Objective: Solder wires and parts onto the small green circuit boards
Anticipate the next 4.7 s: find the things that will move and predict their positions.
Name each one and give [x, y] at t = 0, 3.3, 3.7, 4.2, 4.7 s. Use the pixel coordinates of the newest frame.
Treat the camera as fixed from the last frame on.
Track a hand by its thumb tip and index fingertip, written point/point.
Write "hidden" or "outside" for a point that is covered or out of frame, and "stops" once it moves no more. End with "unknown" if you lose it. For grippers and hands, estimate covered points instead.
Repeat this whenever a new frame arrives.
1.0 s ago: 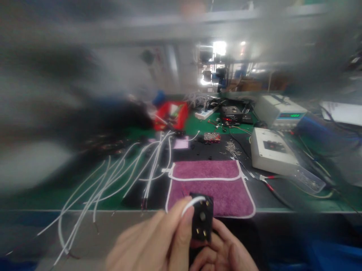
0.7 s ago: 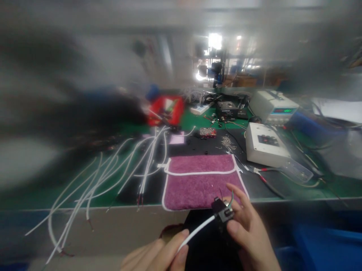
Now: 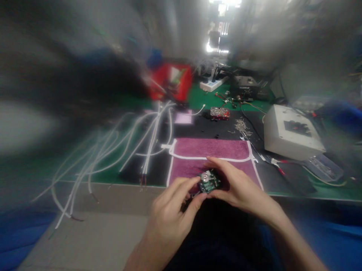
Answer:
soldering iron with black handle: hidden [262, 171] [249, 182] [246, 183] [248, 187]
thin solder wire: hidden hidden [188, 180] [186, 185] [190, 190]
left hand: [198, 194]/[201, 181] [149, 200]/[153, 196] [176, 193]/[183, 189] [171, 190]/[175, 186] [174, 191]/[180, 188]
right hand: [210, 195]/[208, 160] [283, 181]/[275, 175] [264, 180]/[253, 182] [263, 180]/[250, 182] [261, 184]/[249, 182]

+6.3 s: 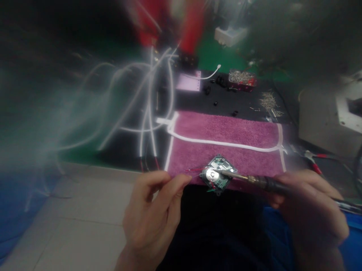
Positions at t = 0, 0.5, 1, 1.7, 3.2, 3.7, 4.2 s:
soldering iron with black handle: [278, 187] [277, 187] [279, 186] [267, 157] hidden [277, 188] [274, 190]
left hand: [176, 182]/[186, 177] [176, 181]/[186, 176] [177, 179]/[185, 176] [189, 180]/[191, 174] [197, 187]/[203, 178] [195, 187]/[203, 175] [195, 188]/[205, 178]
right hand: [299, 190]/[284, 183] [295, 188]/[281, 183] [302, 187]/[286, 183] [241, 197]/[254, 166] unknown

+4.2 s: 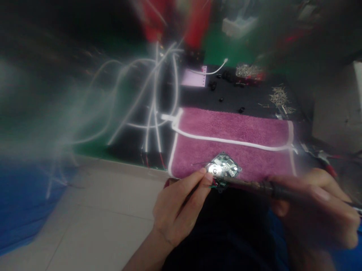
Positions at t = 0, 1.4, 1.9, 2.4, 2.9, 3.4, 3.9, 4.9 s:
soldering iron with black handle: [281, 191] [285, 193] [274, 181] [264, 170] [256, 160] [256, 159] [288, 173] [282, 183]
left hand: [199, 185]/[208, 175] [198, 186]/[210, 177] [199, 186]/[208, 176] [199, 186]/[209, 178] [205, 171]/[199, 160] [198, 172]/[214, 166] [198, 172]/[210, 167] [200, 174]/[209, 169]
right hand: [316, 190]/[292, 190] [318, 192]/[299, 195] unknown

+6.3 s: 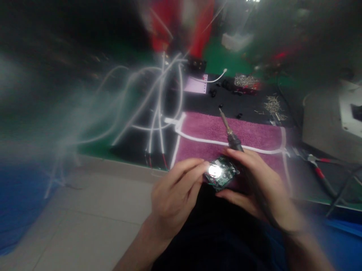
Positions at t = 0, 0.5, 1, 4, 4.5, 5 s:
soldering iron with black handle: [239, 152] [247, 155] [246, 155] [277, 194] [274, 172] [271, 151]
left hand: [195, 173]/[208, 166] [209, 182]/[208, 175] [201, 183]/[204, 176] [205, 186]/[207, 186] stops
right hand: [220, 193]/[227, 152] [216, 192]/[237, 153] [216, 195]/[237, 154] [305, 193]/[293, 199] unknown

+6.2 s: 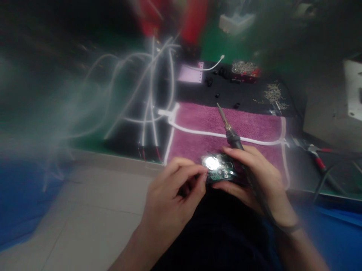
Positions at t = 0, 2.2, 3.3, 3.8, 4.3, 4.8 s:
soldering iron with black handle: [238, 147] [278, 184] hidden hidden [286, 148] [243, 147]
right hand: [217, 184]/[225, 151] [313, 191]/[287, 186] unknown

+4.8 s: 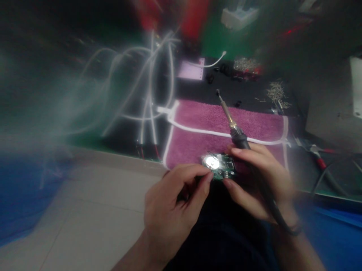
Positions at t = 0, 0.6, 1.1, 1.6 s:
soldering iron with black handle: [244, 147] [240, 149] [232, 150] [233, 150]
right hand: [225, 179]/[231, 152] [228, 181]/[229, 154] [217, 184]/[222, 154] [214, 186]/[222, 155]

